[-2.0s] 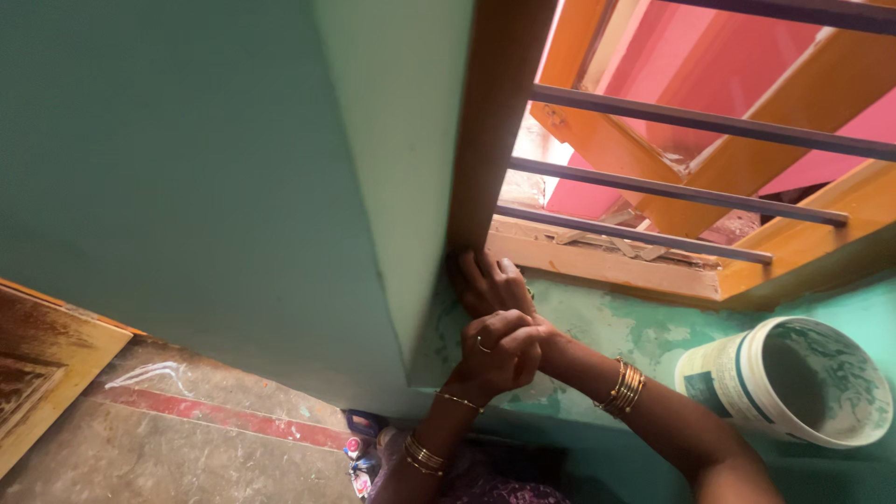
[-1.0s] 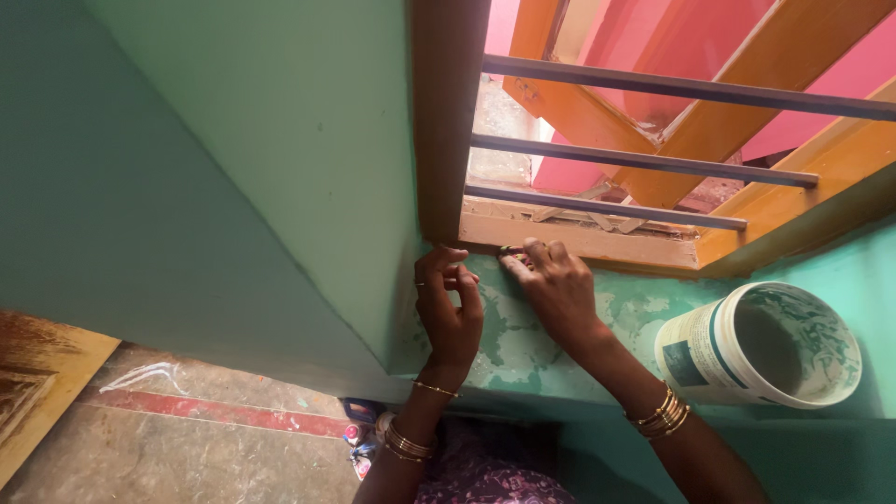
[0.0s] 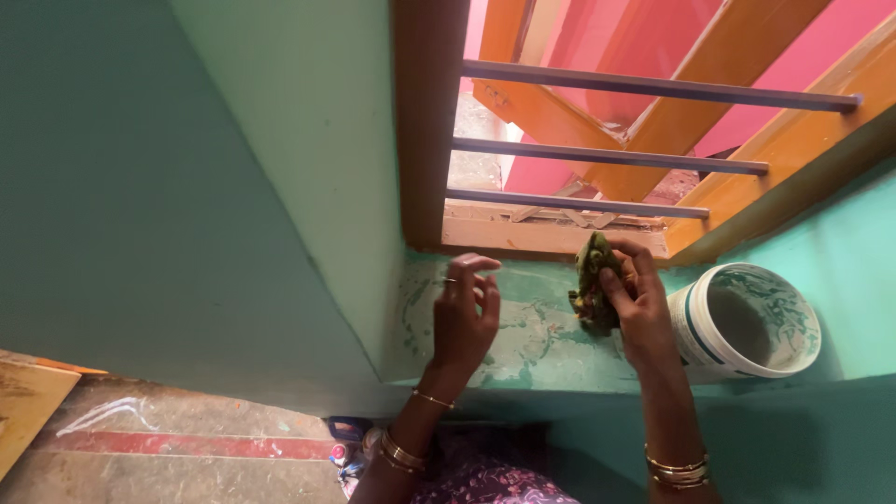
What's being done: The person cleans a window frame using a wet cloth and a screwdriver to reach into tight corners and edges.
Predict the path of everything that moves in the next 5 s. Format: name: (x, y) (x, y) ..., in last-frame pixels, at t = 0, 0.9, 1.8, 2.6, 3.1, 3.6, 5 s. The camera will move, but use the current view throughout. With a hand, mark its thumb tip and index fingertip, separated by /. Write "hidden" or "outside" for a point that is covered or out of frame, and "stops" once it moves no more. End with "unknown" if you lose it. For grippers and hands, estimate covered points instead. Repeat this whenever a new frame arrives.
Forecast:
green and red cloth: (596, 284) (544, 276) (532, 250) (456, 228) (463, 230) (503, 258) (455, 233)
left hand: (494, 281)/(493, 265) (540, 282)/(526, 255) (507, 253)/(502, 232) (451, 275)/(447, 252) (467, 265)/(461, 240) (485, 275)/(480, 252) (448, 280)/(443, 255)
right hand: (601, 269)/(603, 243) (574, 300)/(578, 273) (556, 235)/(561, 234) (462, 250)/(465, 214) (474, 262)/(467, 229) (523, 267)/(510, 229) (459, 269)/(453, 231)

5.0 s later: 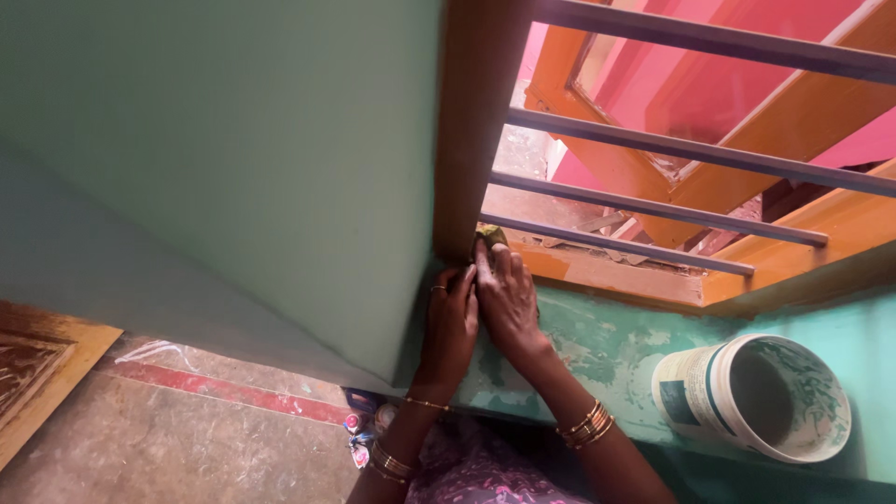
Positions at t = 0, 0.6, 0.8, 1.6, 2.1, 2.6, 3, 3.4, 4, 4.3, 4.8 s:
green and red cloth: (489, 241) (547, 260) (541, 258) (568, 267) (562, 259) (590, 282) (597, 288) (609, 277) (639, 296) (641, 280) (663, 305)
left hand: (474, 291)/(472, 264) (526, 288)/(529, 265) (515, 287)/(518, 264) (550, 294)/(553, 270) (552, 294)/(554, 268) (575, 303)/(579, 274) (579, 306)/(584, 281) (594, 307)/(602, 280) (616, 317)/(625, 292) (625, 308)/(633, 285) (636, 313)/(643, 289)
right hand: (486, 278)/(486, 238) (552, 287)/(559, 244) (538, 298)/(543, 252) (566, 293)/(578, 252) (562, 294)/(566, 256) (593, 295)/(602, 257) (596, 311)/(608, 273) (604, 299)/(611, 263) (633, 317)/(653, 283) (633, 303)/(650, 271) (657, 317)/(684, 297)

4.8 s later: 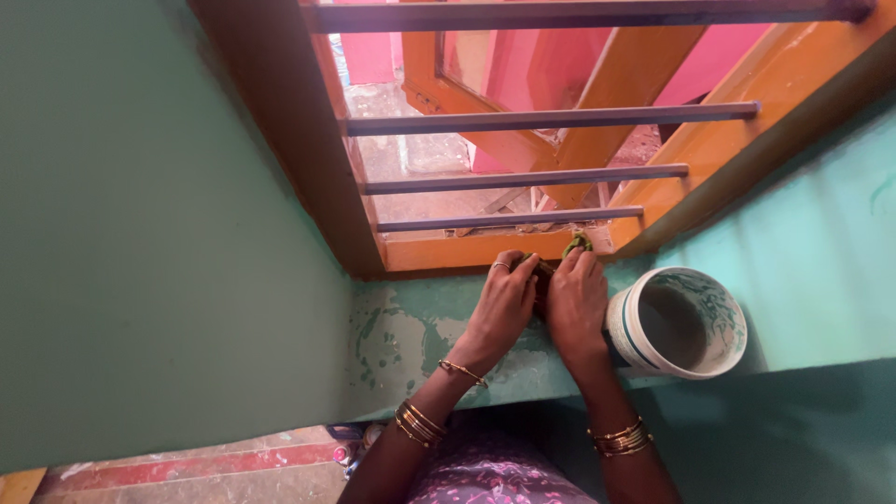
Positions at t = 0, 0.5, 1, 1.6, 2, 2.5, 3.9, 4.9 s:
green and red cloth: (559, 262) (531, 250) (557, 243) (591, 294) (748, 300) hidden (759, 317) (727, 300)
left hand: (533, 278)/(534, 253) (523, 273)/(530, 246) (509, 291)/(526, 252) (541, 273)/(559, 255) (697, 359)/(731, 299) (648, 342)/(653, 336) (732, 338)/(724, 304) (699, 313)/(722, 271)
right hand: (561, 274)/(577, 247) (546, 252)/(561, 237) (556, 259)/(578, 247) (651, 286)/(653, 254) (808, 310)/(791, 272) (649, 327)/(640, 314) (714, 335)/(767, 285) (715, 306)/(723, 273)

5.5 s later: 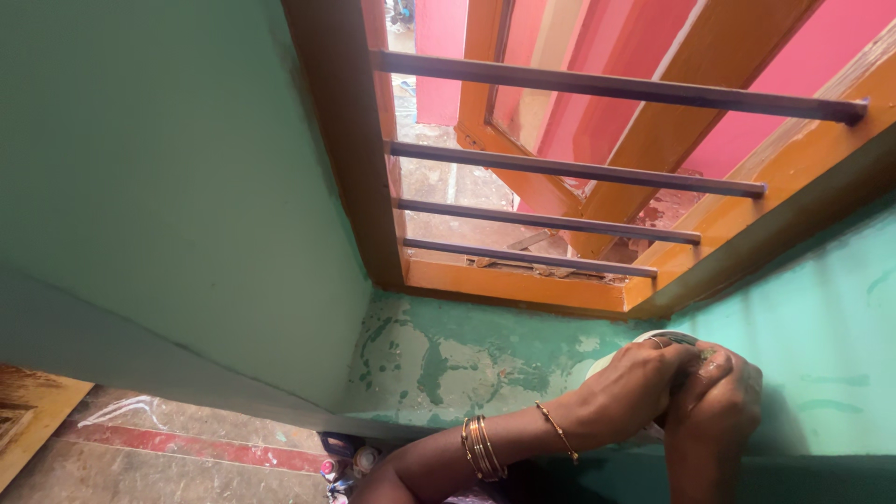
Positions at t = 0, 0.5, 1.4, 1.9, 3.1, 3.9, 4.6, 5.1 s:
green and red cloth: (696, 360) (702, 358) (444, 287) (452, 298) (237, 45) (278, 41) outside outside
left hand: (685, 384)/(699, 363) (685, 382)/(703, 330) (418, 254)/(422, 251) (414, 250)/(413, 245) (363, 256)/(319, 214) (373, 267)/(341, 217) (381, 264)/(325, 215) (390, 267)/(334, 214)
right hand: (712, 354)/(706, 350) (726, 352)/(731, 325) (463, 306)/(478, 269) (498, 276)/(481, 258) (267, 88)/(236, 36) (270, 52)/(269, 33) (259, 36)/outside outside

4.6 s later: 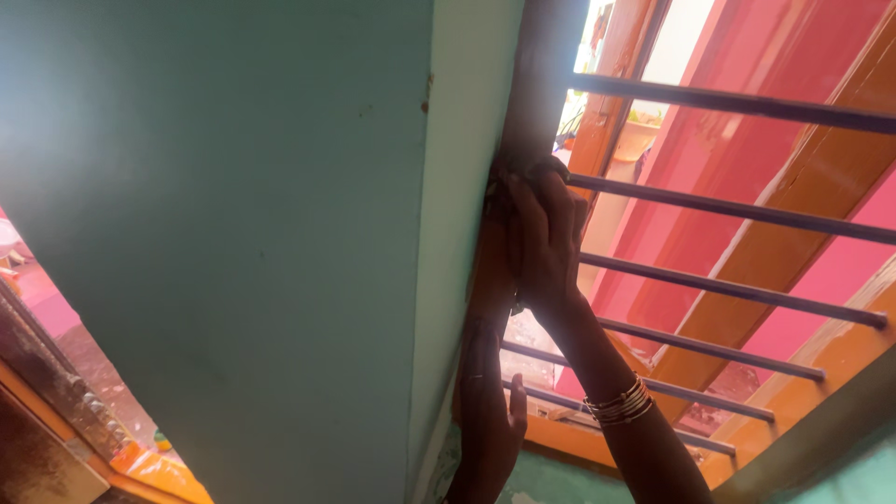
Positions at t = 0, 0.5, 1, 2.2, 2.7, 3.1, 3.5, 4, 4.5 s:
green and red cloth: (525, 182) (552, 51) (538, 115) hidden hidden hidden (530, 73) (536, 106) (538, 155)
left hand: (513, 377)/(486, 326) (516, 382)/(490, 327) (521, 384)/(499, 331) (520, 377)/(497, 327) (517, 378)/(495, 327) (519, 386)/(492, 332) (521, 388)/(492, 336) stops
right hand: (508, 208)/(517, 178) (545, 92)/(548, 46) (520, 145)/(533, 103) unknown

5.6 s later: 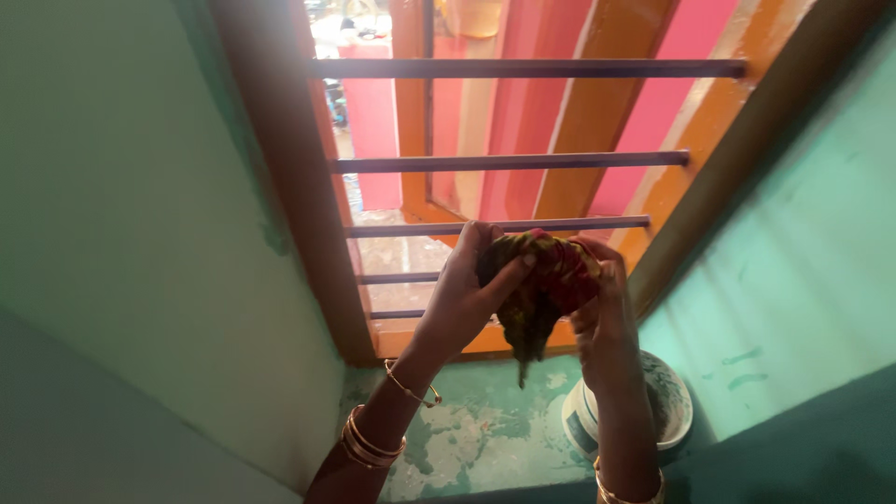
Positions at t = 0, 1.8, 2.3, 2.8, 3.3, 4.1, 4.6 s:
green and red cloth: (540, 284) hidden hidden (781, 186) (456, 358) (429, 355) (384, 327)
right hand: (595, 272)/(580, 241) outside (828, 64)/(879, 33) (747, 192)/(762, 176) (485, 359)/(484, 339) (465, 343)/(466, 325) (408, 325)/(392, 305)

